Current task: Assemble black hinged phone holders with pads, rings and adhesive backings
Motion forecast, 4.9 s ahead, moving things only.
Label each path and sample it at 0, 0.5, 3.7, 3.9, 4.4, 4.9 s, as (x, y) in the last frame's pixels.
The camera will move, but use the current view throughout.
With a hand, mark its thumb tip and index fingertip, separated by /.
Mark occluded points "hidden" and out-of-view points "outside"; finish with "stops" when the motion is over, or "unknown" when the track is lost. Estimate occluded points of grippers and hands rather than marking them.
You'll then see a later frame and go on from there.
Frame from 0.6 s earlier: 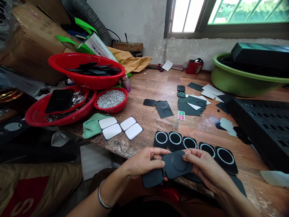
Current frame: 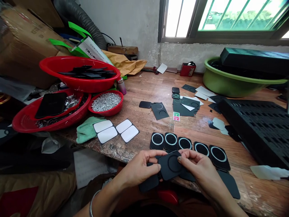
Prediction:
black hinged phone holder: (157, 146) (157, 146) (157, 146) (157, 146) (157, 153) (156, 151)
black hinged phone holder: (171, 145) (171, 145) (171, 145) (171, 145) (171, 145) (170, 152)
green cloth: (87, 130) (87, 130) hidden (74, 135) stops
right hand: (178, 157)/(182, 163) (177, 158)/(183, 164) (178, 169)/(177, 165) (188, 169)/(186, 166) (189, 174)/(187, 162) (174, 167)/(170, 153)

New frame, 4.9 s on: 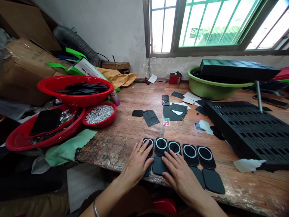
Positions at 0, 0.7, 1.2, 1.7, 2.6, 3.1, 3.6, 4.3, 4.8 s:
black hinged phone holder: (147, 157) (146, 151) (143, 160) stops
black hinged phone holder: (210, 168) (207, 169) hidden hidden (201, 168) stops
black two-pad backing sheet: (151, 118) (151, 118) (151, 118) (143, 122) (134, 132) (138, 130) (131, 145) (82, 191) hidden
black pad with embossed circle: hidden hidden hidden hidden (132, 157) (111, 163) (107, 178) outside (39, 208)
black pad with embossed circle: hidden hidden hidden hidden hidden hidden hidden (163, 130) (160, 137)
left hand: (151, 158)/(154, 146) (162, 164)/(166, 149) (147, 149)/(150, 138) (133, 129)/(132, 124) (133, 128)/(136, 129) (137, 136)/(136, 139) (132, 142)/(132, 143) (74, 188)/(78, 186) (87, 153)/(85, 153)
right hand: (165, 171)/(161, 158) (192, 170)/(187, 155) (157, 124)/(161, 121) (148, 124)/(151, 120) (149, 158)/(139, 157) (128, 147)/(127, 134) (129, 140)/(131, 141) (168, 126)/(170, 129) (172, 149)/(168, 139)

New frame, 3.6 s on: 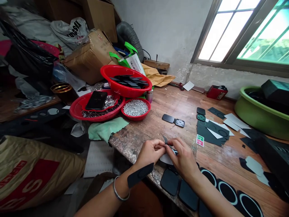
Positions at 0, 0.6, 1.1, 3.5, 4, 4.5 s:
black hinged phone holder: (171, 175) (171, 175) (171, 175) (173, 173) (171, 171) (161, 168)
black two-pad backing sheet: (168, 152) (111, 172) hidden hidden hidden hidden
black pad with embossed circle: (140, 175) (65, 179) (87, 174) hidden hidden (130, 175)
black pad with embossed circle: hidden (206, 150) (203, 158) hidden hidden (198, 174)
left hand: (170, 150)/(168, 149) (108, 167)/(109, 166) (125, 141)/(121, 139) (177, 183)/(169, 165) (171, 178)/(166, 163) (163, 163)/(163, 161)
right hand: (167, 146)/(167, 147) (220, 150)/(215, 153) (222, 181)/(212, 164) unknown

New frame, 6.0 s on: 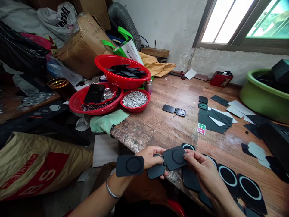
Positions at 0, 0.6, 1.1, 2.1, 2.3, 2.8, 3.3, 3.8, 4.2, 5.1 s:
black hinged phone holder: (164, 164) (167, 164) (170, 165) (153, 131) (151, 127) stops
black hinged phone holder: (190, 169) (190, 169) (190, 169) (190, 169) (190, 169) (189, 161) (184, 157) (182, 159) (168, 154) (170, 161)
black pad with embossed circle: (130, 165) (132, 172) (130, 177) (130, 153) (130, 149) (159, 190) (154, 167) (176, 159) (191, 155) (181, 159)
black pad with embossed circle: (175, 157) (177, 158) (180, 159) (157, 125) (154, 121) stops
right hand: (184, 154)/(185, 160) (186, 157)/(187, 164) (186, 157)/(187, 165) (212, 135)/(209, 143) (222, 138)/(221, 143) (206, 152)/(204, 155) (172, 165)/(170, 169) (197, 201)/(199, 206) (203, 154)/(203, 160) (193, 158)/(192, 162)

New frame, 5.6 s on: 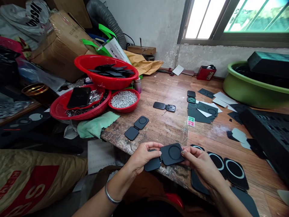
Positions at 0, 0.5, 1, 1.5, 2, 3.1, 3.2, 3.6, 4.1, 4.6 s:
black hinged phone holder: (161, 158) (160, 157) (160, 157) (160, 160) (153, 146) (136, 127) stops
black hinged phone holder: (199, 169) (199, 169) (199, 169) (199, 169) (199, 169) (173, 151) (167, 149) (166, 147) (169, 151) (169, 151)
black pad with embossed circle: (172, 154) (171, 153) (170, 154) (171, 156) (161, 140) (141, 121) stops
black hinged holder with exposed inside: (165, 107) (165, 107) (165, 107) (165, 107) (165, 107) (165, 107) (165, 107) (164, 104) (168, 113) (168, 113)
left hand: (165, 154)/(163, 147) (163, 153)/(162, 147) (163, 153)/(162, 148) (164, 156)/(164, 150) (154, 141)/(152, 135) (173, 175)/(181, 159) (168, 168)/(174, 156) (165, 164)/(172, 157) (165, 163)/(171, 155) (164, 152)/(168, 146)
right hand: (182, 151)/(183, 156) (180, 151)/(183, 158) (181, 151)/(183, 158) (180, 153)/(187, 159) (187, 141)/(183, 148) (189, 119)/(185, 119) (182, 115)/(179, 114) (168, 108)/(170, 107) (198, 108)/(203, 105) (205, 114)/(206, 116)

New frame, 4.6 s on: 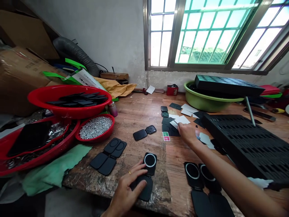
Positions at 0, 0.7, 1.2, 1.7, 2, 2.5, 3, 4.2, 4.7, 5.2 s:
black hinged phone holder: (147, 175) (147, 175) (147, 175) (147, 175) (147, 175) (147, 175) (147, 175) (148, 191) (150, 192) (151, 194)
black two-pad backing sheet: hidden (157, 170) (153, 165) (156, 166) (162, 169) (162, 147) (163, 138) stops
black pad with embossed circle: hidden hidden hidden hidden hidden (183, 193) (170, 177) (160, 179) (161, 181) (161, 182)
left hand: (145, 180)/(148, 172) (158, 172)/(154, 167) (150, 160)/(145, 165) (152, 161)/(145, 168) (158, 163)/(151, 167) (159, 143)/(156, 148) (171, 179)/(165, 176) (151, 187)/(153, 178) (152, 189)/(156, 181) (153, 189)/(156, 181)
right hand: (177, 128)/(179, 129) (162, 174)/(160, 169) (166, 173)/(159, 169) (163, 173)/(156, 169) (170, 175)/(163, 172) (196, 190)/(192, 188) (179, 173)/(177, 164) (167, 171)/(169, 176) (167, 173)/(169, 178) (168, 173)/(170, 178)

